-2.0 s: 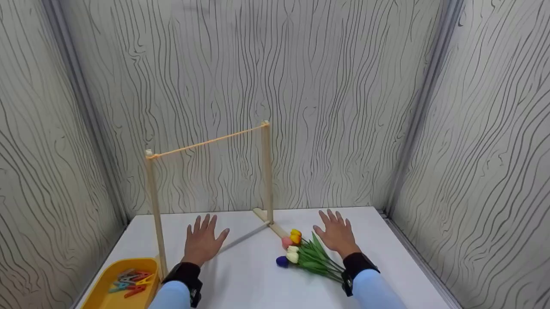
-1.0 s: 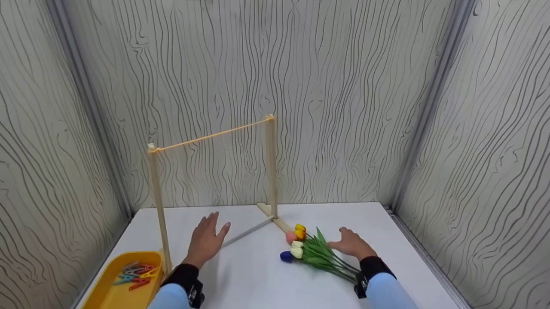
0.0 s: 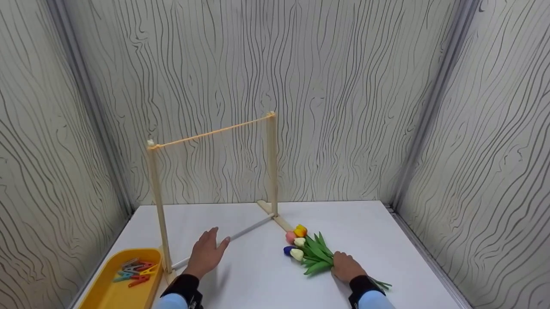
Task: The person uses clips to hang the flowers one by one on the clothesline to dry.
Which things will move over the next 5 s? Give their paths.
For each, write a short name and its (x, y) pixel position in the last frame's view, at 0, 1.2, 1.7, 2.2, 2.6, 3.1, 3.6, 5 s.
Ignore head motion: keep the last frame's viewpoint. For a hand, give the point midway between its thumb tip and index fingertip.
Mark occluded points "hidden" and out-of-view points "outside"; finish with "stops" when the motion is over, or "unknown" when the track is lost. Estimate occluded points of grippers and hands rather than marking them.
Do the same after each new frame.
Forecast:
bunch of artificial tulips: (315, 252) hidden (386, 255) (382, 252) (384, 259) stops
left hand: (229, 240) (228, 249) (228, 255) (222, 252) (217, 256) (199, 228) (178, 226) (180, 229)

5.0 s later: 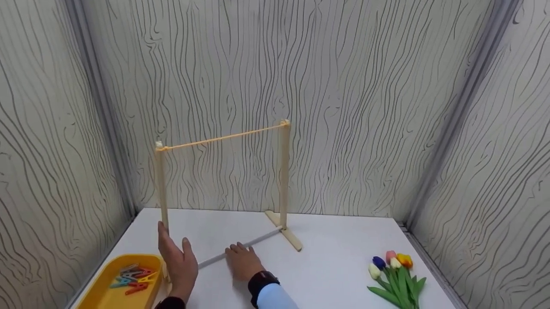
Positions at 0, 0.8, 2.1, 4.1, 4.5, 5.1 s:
wooden clothesline rack: (224, 195) (259, 199) (280, 202) stops
yellow plastic tray: (123, 283) (123, 283) (123, 283) (149, 286) (163, 284) (166, 283)
bunch of artificial tulips: (396, 282) (396, 282) (396, 282) (376, 276) (368, 275) (368, 276)
white tulip: (389, 288) (389, 288) (389, 288) (370, 283) (364, 283) (365, 284)
left hand: (182, 237) (205, 227) (221, 234) (189, 294) (203, 294) (205, 286)
right hand: (239, 266) (256, 274) (274, 274) outside outside outside

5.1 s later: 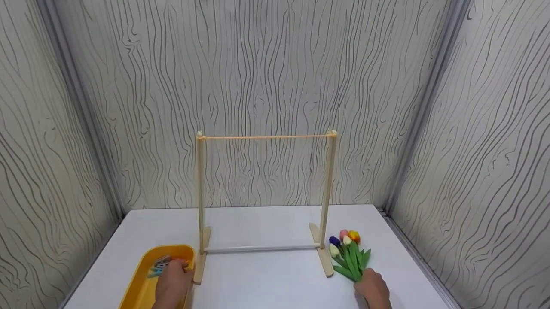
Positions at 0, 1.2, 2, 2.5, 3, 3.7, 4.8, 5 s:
orange tulip: hidden hidden hidden (354, 253) (354, 250) (360, 240) (321, 218) (307, 210)
red clothespin: hidden hidden hidden (182, 275) (177, 256) (173, 243) (180, 182) (182, 162)

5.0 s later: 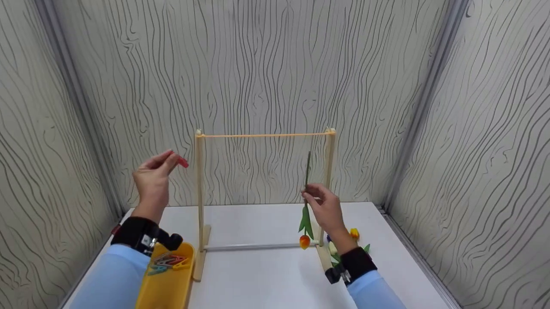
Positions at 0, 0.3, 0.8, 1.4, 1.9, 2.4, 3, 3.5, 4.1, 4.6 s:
orange tulip: (306, 208) (281, 196) (249, 183) (225, 175) (214, 171) stops
red clothespin: (181, 160) (189, 137) (204, 129) stops
left hand: (182, 159) (190, 135) (205, 127) (210, 130) (211, 132) (211, 133) (205, 131) (186, 145) (167, 197) (183, 242)
right hand: (309, 198) (284, 186) (250, 172) (225, 165) (216, 161) (217, 162) (233, 173) (262, 180) (334, 206) (356, 249)

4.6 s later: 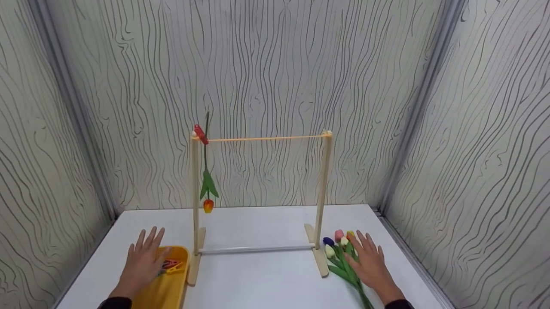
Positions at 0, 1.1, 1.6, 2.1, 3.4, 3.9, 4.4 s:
white tulip: (342, 268) (342, 268) (346, 269) (349, 261) (360, 241) (348, 228) (306, 208)
yellow clothespin: (174, 269) hidden hidden hidden (166, 260) (157, 212) (164, 151)
left hand: (178, 245) (187, 279) unknown
right hand: (352, 251) (363, 304) outside (363, 274) (375, 237) (355, 226) (315, 205)

